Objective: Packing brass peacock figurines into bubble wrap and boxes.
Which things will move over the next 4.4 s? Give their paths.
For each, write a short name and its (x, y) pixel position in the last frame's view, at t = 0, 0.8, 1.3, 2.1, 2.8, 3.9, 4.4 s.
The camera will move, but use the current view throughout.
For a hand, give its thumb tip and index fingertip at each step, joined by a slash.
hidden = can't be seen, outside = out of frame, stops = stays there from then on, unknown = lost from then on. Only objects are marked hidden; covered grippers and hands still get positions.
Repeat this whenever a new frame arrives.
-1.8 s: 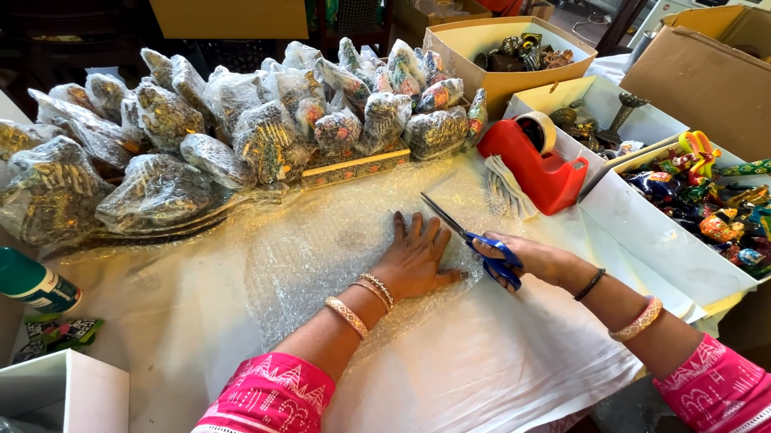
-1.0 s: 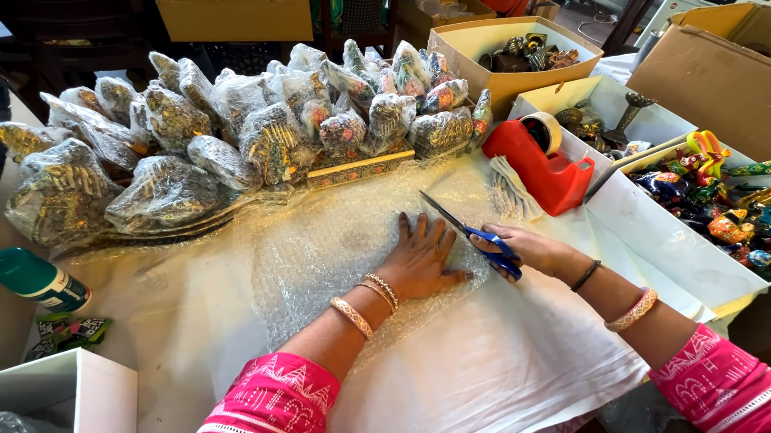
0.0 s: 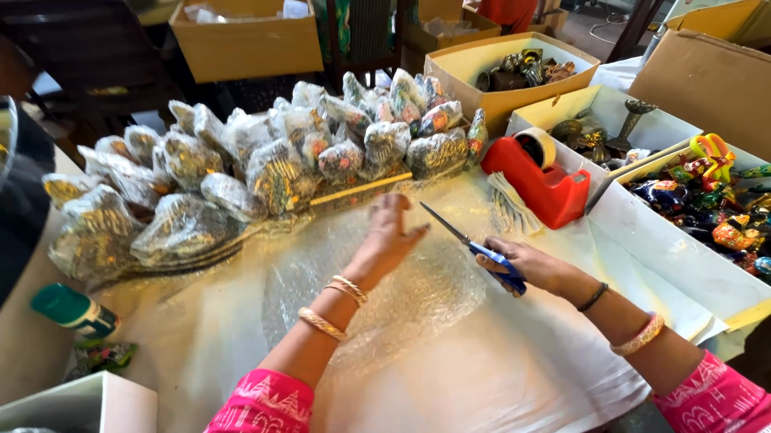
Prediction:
left hand: (432, 232)/(413, 212) (401, 205)/(396, 194) (400, 208)/(396, 175) (409, 211)/(410, 181) (407, 208)/(411, 178) (415, 205)/(415, 173) (411, 204)/(409, 167)
right hand: (477, 257)/(489, 266) (491, 260)/(497, 278) (483, 252)/(491, 275) (468, 252)/(474, 266) (473, 253)/(476, 266) (469, 246)/(469, 259) (479, 253)/(476, 267)

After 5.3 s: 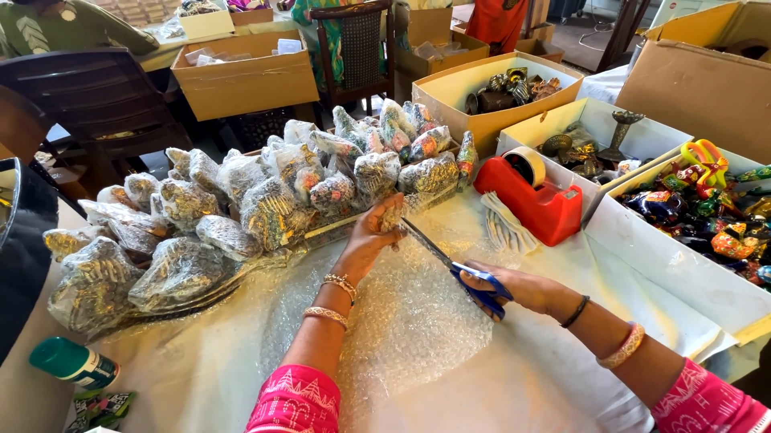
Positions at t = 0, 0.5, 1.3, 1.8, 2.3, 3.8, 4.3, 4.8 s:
blue-handled scissors: (461, 269) (457, 263) (457, 257) (505, 247) (536, 261) (557, 261) stops
bubble wrap sheet: (388, 307) (390, 307) (393, 302) (375, 310) (375, 327) (389, 318) (389, 318) (404, 302)
left hand: (404, 233)/(401, 197) (409, 236)/(408, 197) (415, 240)/(405, 191) (400, 237)/(398, 209) (427, 264)/(444, 254) (427, 223)/(429, 215) (402, 222)/(401, 215) (394, 262)/(394, 231)
right hand: (463, 274)/(467, 290) (454, 271)/(463, 279) (454, 266)/(462, 277) (493, 249)/(500, 255) (553, 284)/(537, 242) unknown

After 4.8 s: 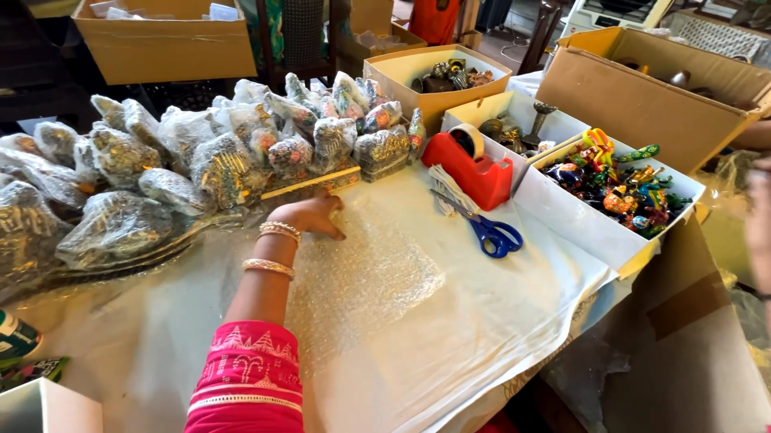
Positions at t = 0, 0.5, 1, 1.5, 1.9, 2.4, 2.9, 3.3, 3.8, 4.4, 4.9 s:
bubble wrap sheet: (349, 274) (353, 278) (362, 260) (356, 280) stops
left hand: (339, 238)/(339, 210) (326, 239)/(326, 222) (332, 234)/(324, 214) (277, 143)/(272, 132) outside outside outside outside outside outside outside
right hand: (731, 182)/(730, 177) (391, 241)/(387, 218) (376, 232)/(368, 206) (371, 229)/(362, 205) (374, 233)/(367, 210) (377, 240)/(368, 216) (380, 242)/(371, 217) (379, 243)/(371, 218) (378, 243)/(371, 220) (378, 241)/(371, 218) (375, 228)/(368, 205)

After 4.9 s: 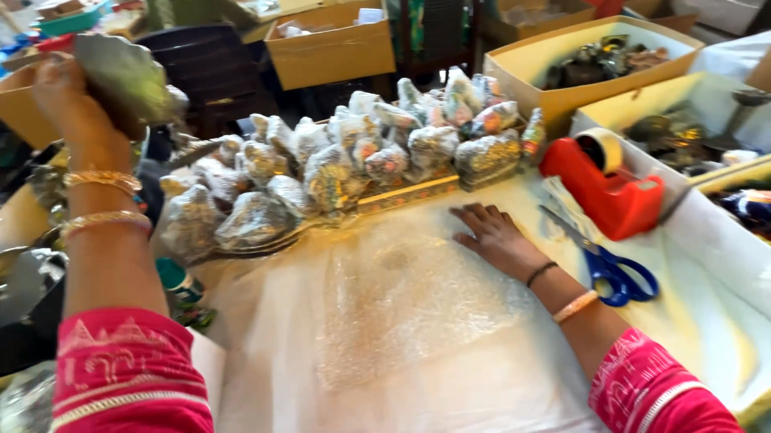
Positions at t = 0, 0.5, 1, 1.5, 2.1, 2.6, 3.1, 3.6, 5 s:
brass peacock figurine: (127, 82) (399, 213) (416, 222) (400, 229) (422, 203) (409, 215) (414, 220) (399, 212) (371, 181)
white wiping cloth: (566, 210) (553, 196) (467, 180) (381, 170) (446, 191) (451, 176) (430, 206) (403, 178) (393, 211)
left hand: (68, 60)/(76, 75) (377, 163)/(379, 179) (400, 183)/(393, 198) (393, 188)/(390, 195) (448, 219)/(414, 174) (416, 219)/(422, 182) (406, 209)/(430, 205) (376, 187)/(419, 188) (369, 186)/(360, 163)
right hand: (462, 238)/(460, 212) (558, 202)/(554, 199) (492, 183)/(488, 169) (397, 213)/(397, 168) (449, 187)/(441, 185) (462, 171)/(453, 171) (419, 228)/(419, 212) (431, 222)/(420, 197) (405, 256)/(399, 226)

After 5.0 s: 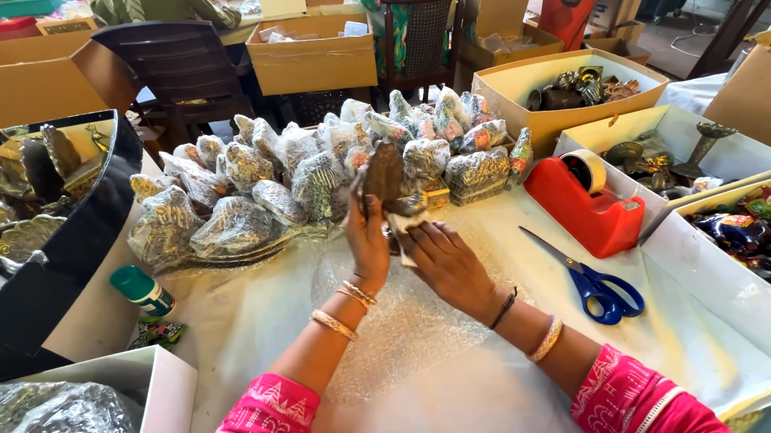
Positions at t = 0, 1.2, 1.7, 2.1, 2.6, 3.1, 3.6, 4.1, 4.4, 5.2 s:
brass peacock figurine: (385, 192) (384, 199) (413, 211) (413, 210) (429, 228) (430, 228) (400, 207) (399, 207) (408, 213) (406, 235)
white wiping cloth: (407, 224) (437, 205) (440, 244) (439, 243) (445, 231) (467, 190) (511, 200) (560, 211) (540, 214) (540, 214)
left hand: (374, 198)/(365, 174) (353, 186)/(360, 174) (383, 193)/(388, 184) (383, 188)/(387, 179) (405, 202)/(413, 200) (402, 204)/(406, 207) (363, 188)/(367, 194) (361, 188)/(366, 188) (368, 194)/(376, 186) (346, 258)/(337, 244)
right hand: (411, 270)/(406, 239) (446, 234)/(437, 217) (419, 251)/(428, 226) (432, 247)/(429, 223) (448, 244)/(438, 210) (465, 210)/(457, 196) (420, 251)/(413, 238) (479, 205)/(488, 180) (428, 252)/(420, 218) (436, 237)/(433, 222)

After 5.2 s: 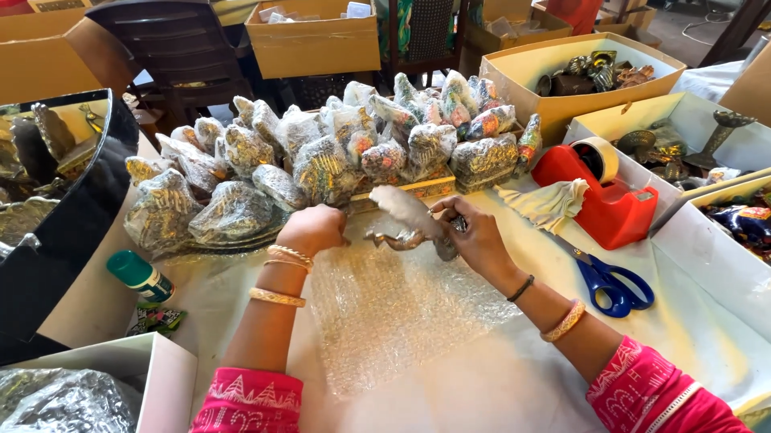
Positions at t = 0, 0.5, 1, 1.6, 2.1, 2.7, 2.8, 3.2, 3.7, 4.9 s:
brass peacock figurine: (410, 221) (393, 237) (393, 245) (400, 245) (407, 249) (399, 252) stops
left hand: (348, 244)/(338, 230) (320, 233)/(319, 226) (312, 232)/(306, 225) (364, 210)/(359, 212) (401, 247)/(406, 244) (388, 230)/(387, 216) (379, 209)/(371, 204) (397, 204)/(399, 207) (391, 225)/(400, 219) (391, 234)/(392, 223)
right hand: (440, 224)/(437, 208) (433, 234)/(426, 221) (430, 238)/(426, 226) (433, 243)/(431, 227) (436, 242)/(431, 227) (421, 266)/(411, 251) (420, 267)/(412, 252) (416, 269)/(413, 253) (406, 259)/(419, 252) (405, 254)/(410, 222)

